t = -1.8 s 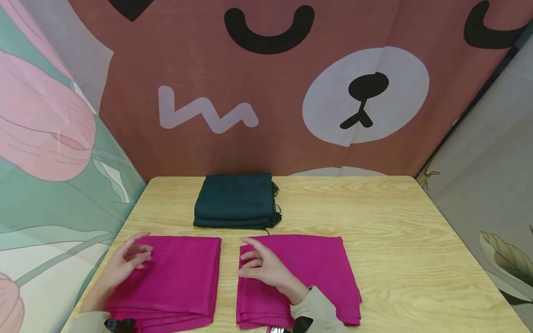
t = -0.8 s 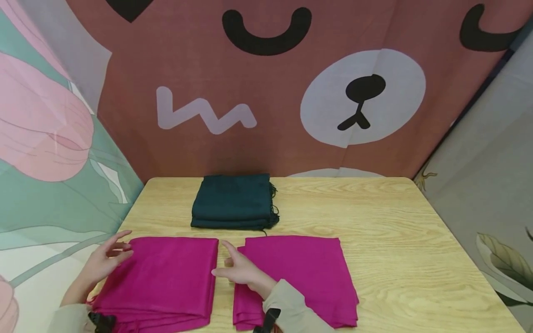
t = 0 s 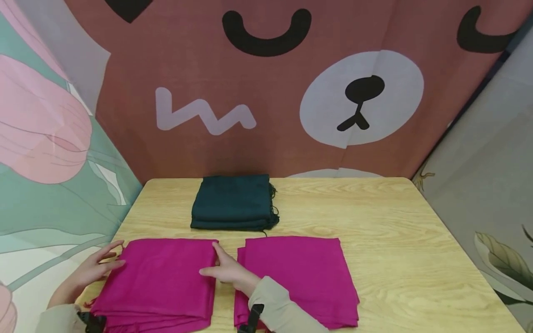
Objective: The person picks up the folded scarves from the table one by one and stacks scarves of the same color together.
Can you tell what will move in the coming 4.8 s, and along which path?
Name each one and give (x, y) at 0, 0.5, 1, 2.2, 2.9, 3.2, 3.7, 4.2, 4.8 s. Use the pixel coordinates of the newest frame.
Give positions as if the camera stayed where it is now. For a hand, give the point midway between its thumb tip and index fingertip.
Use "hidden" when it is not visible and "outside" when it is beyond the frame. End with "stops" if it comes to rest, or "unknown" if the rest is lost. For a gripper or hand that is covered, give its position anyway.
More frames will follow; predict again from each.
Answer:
folded magenta scarf: (160, 281) (159, 279) (157, 279) (159, 279) (162, 276) (164, 275) (167, 272) (171, 270) (179, 269)
left hand: (124, 252) (130, 253) (136, 253) (142, 260) (141, 255) (141, 254) (142, 252) (143, 253) (148, 252)
right hand: (208, 257) (202, 255) (194, 255) (195, 266) (199, 261) (201, 260) (203, 256) (207, 253) (215, 253)

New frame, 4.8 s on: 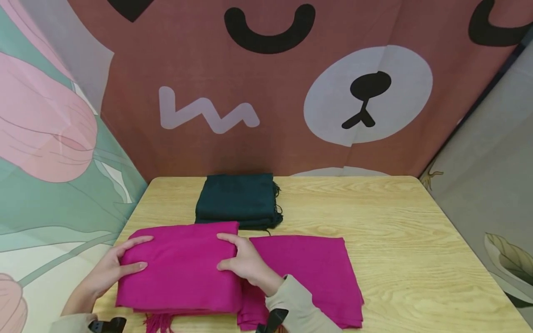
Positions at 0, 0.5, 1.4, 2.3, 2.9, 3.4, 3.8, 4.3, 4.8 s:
folded magenta scarf: (182, 268) (192, 265) (206, 263) (221, 260) (229, 258) (240, 258) (250, 259) (260, 259) (276, 263)
left hand: (152, 250) (161, 246) (174, 246) (185, 244) (193, 244) (204, 244) (212, 244) (222, 244) (237, 247)
right hand: (218, 252) (228, 247) (243, 242) (259, 239) (269, 236) (282, 236) (292, 237) (304, 239) (317, 243)

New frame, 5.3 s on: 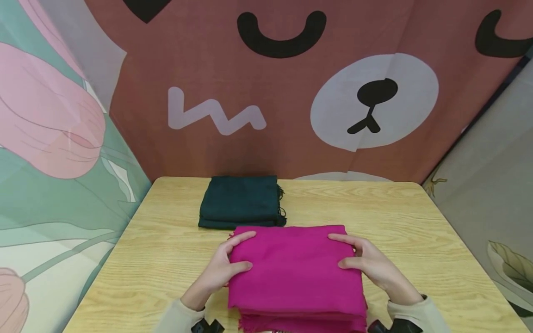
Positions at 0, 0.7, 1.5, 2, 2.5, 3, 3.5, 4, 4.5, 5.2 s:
folded magenta scarf: (294, 268) (300, 270) (300, 270) (301, 270) (303, 274) stops
left hand: (257, 249) (267, 248) (267, 250) (267, 257) (269, 261) (268, 265) (257, 267) (248, 262) (255, 260) (261, 261)
right hand: (334, 250) (338, 253) (336, 252) (338, 258) (342, 261) (344, 265) (350, 267) (359, 265) (354, 265) (346, 263)

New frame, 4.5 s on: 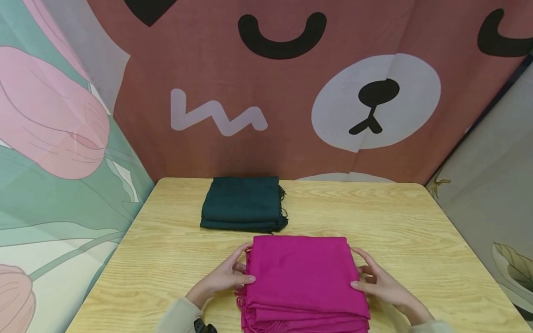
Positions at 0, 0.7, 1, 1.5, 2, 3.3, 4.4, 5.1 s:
folded magenta scarf: (303, 276) (303, 276) (303, 275) (304, 275) (304, 275) (314, 269) (321, 258) (327, 247)
folded magenta scarf: (306, 327) (306, 327) (306, 327) (306, 327) (307, 326) (317, 321) (325, 308) (330, 295)
left hand: (256, 260) (262, 261) (267, 262) (270, 264) (271, 264) (279, 256) (284, 242) (291, 230)
right hand: (356, 266) (347, 264) (345, 264) (342, 269) (343, 268) (353, 263) (358, 250) (365, 240)

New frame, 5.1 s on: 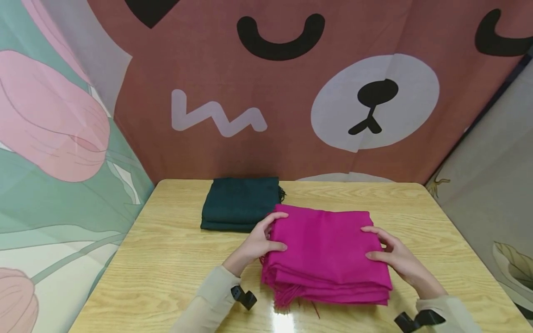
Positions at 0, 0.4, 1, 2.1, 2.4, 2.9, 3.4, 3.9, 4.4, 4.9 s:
folded magenta scarf: (327, 247) (330, 240) (331, 231) (336, 215) (336, 212) (336, 205) stops
folded magenta scarf: (331, 295) (332, 288) (335, 276) (338, 255) (339, 251) (340, 242) (339, 237) stops
left hand: (291, 231) (295, 225) (298, 216) (303, 201) (303, 197) (304, 192) (305, 191) (307, 192) (307, 193) (302, 193)
right hand: (366, 240) (367, 235) (369, 225) (372, 207) (372, 204) (372, 195) (371, 192) stops

